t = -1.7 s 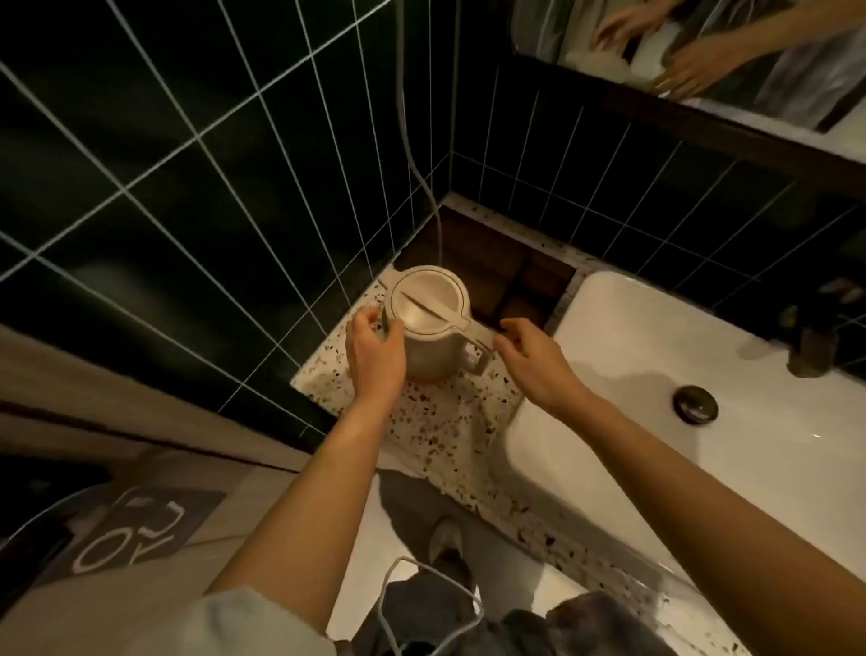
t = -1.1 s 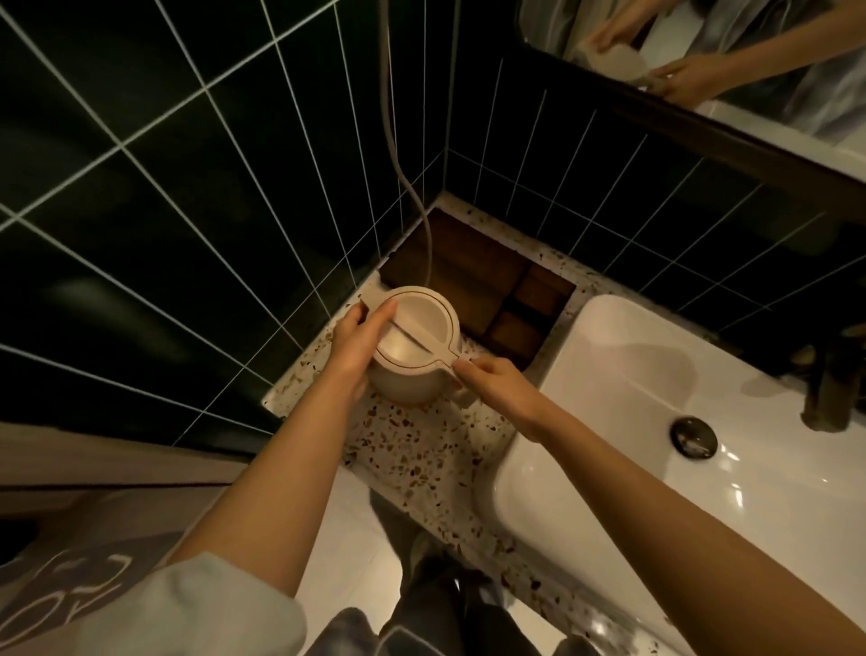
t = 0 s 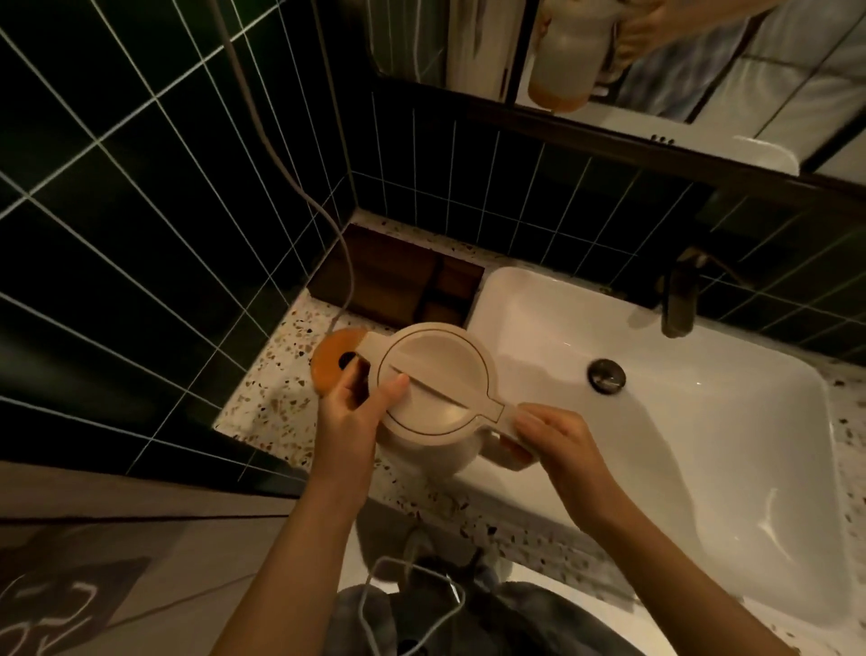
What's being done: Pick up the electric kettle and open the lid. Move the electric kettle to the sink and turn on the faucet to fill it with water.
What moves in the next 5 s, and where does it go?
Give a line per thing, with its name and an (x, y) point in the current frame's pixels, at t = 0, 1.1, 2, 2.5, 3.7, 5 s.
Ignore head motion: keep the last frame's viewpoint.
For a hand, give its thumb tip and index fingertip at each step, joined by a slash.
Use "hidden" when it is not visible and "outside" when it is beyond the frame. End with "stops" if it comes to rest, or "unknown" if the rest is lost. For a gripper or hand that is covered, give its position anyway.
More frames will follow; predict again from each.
cream electric kettle with hinged lid: (434, 398) (452, 419) (458, 423) (444, 415) (619, 408) (660, 366)
left hand: (403, 380)/(397, 349) (423, 398)/(413, 371) (475, 404)/(460, 366) (504, 421)/(501, 385) (585, 369)/(580, 356) (647, 333)/(631, 322)
right hand: (516, 414)/(514, 454) (534, 450)/(516, 487) (535, 448)/(526, 488) (527, 438)/(520, 481) (737, 414)/(677, 462) (722, 372)/(715, 395)

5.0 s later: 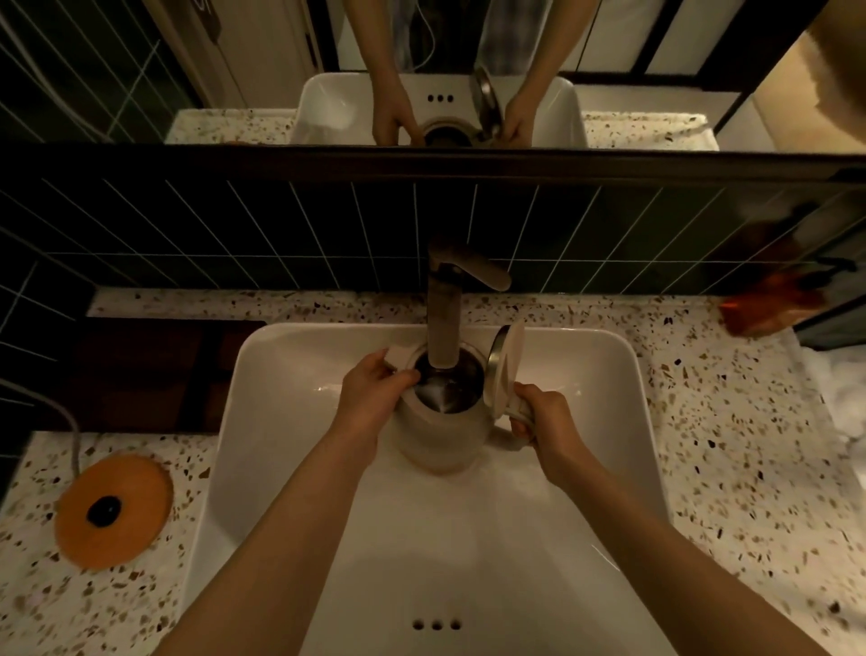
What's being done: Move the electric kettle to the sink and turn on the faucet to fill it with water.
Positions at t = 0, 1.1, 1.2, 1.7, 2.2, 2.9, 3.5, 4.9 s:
left hand: (418, 373)/(406, 359) (496, 274)/(507, 228) (493, 262)/(502, 218) (450, 285)/(456, 236) (404, 371)/(414, 368) (400, 372)/(411, 366) (401, 372)/(412, 368) (407, 358)/(416, 359)

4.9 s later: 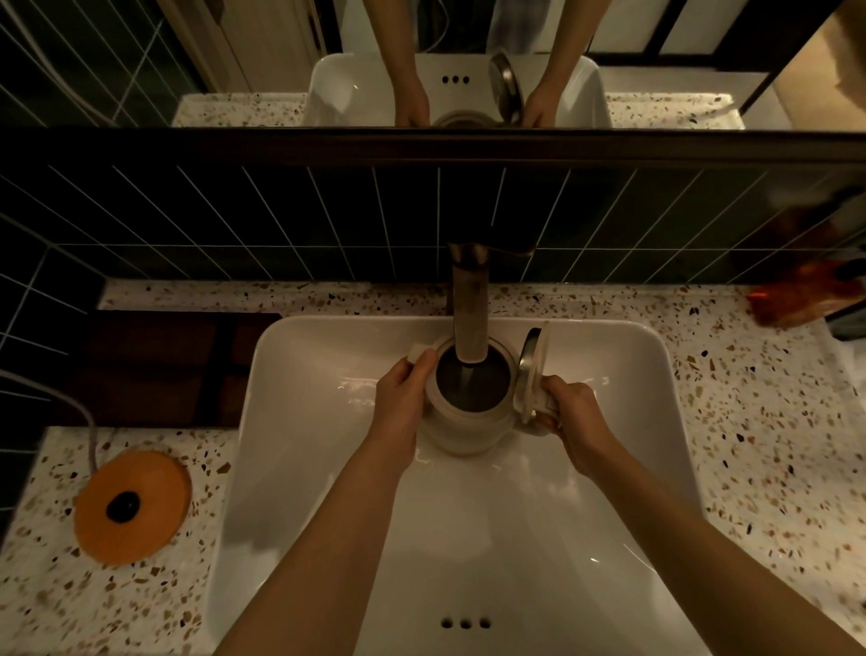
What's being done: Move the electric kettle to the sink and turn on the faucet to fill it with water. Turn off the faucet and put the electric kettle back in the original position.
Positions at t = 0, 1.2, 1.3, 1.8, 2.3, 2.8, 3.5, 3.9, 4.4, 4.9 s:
cream electric kettle with hinged lid: (472, 394) (472, 394) (472, 395) (472, 395) (474, 393) (477, 395) (470, 420) (426, 490) outside outside
left hand: (432, 351)/(441, 352) (423, 342)/(407, 334) (408, 320)/(393, 305) (514, 269)/(527, 237) (514, 270)/(533, 229) (480, 279)/(482, 241) (423, 400)/(427, 387) (362, 474)/(377, 454) (27, 631)/(102, 589) outside/(66, 611)
right hand: (538, 379)/(534, 405) (542, 384)/(546, 409) (544, 386)/(549, 409) (546, 384)/(549, 408) (545, 383)/(543, 402) (546, 383)/(543, 402) (539, 410)/(535, 440) (504, 462)/(500, 504) (308, 604)/(278, 648) (239, 644)/outside

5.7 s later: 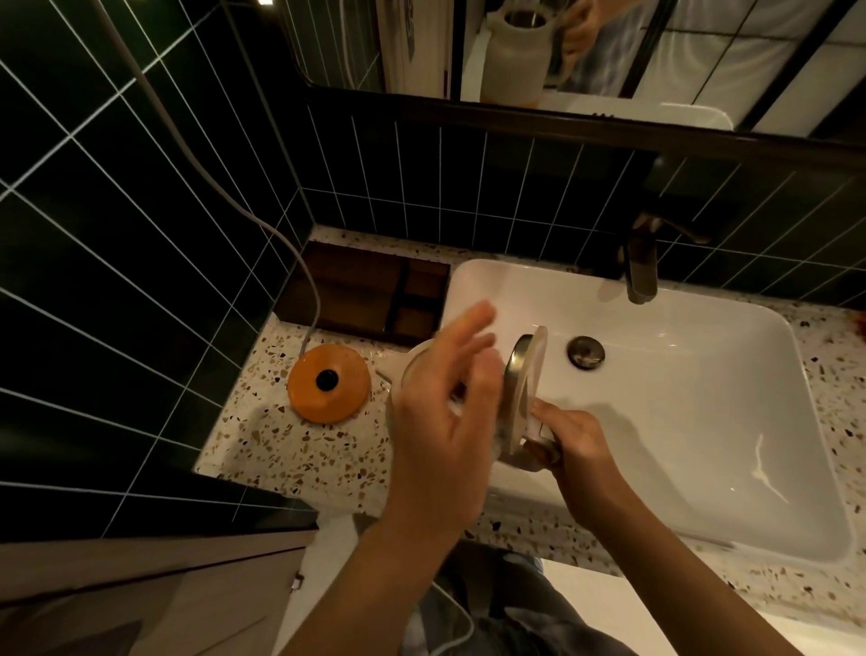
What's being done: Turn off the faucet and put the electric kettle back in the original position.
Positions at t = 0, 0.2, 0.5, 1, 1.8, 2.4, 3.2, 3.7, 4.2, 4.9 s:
cream electric kettle with hinged lid: (453, 408) (435, 406) (459, 402) (458, 406) (455, 404) (382, 368) (299, 357) (311, 350) stops
left hand: (492, 346)/(487, 303) (569, 356)/(553, 307) (490, 359)/(475, 306) (492, 416)/(482, 356) (432, 385)/(382, 335) (355, 373)/(340, 330) (273, 360)/(266, 335) (285, 348)/(278, 326) (285, 350)/(274, 334) (289, 346)/(273, 332)
right hand: (527, 397)/(508, 436) (532, 398)/(521, 440) (529, 396)/(523, 445) (527, 399)/(523, 451) (529, 396)/(523, 447) (462, 346)/(464, 404) (344, 331)/(346, 360) (358, 328)/(352, 352) (399, 365)/(385, 378) (363, 427)/(379, 388)

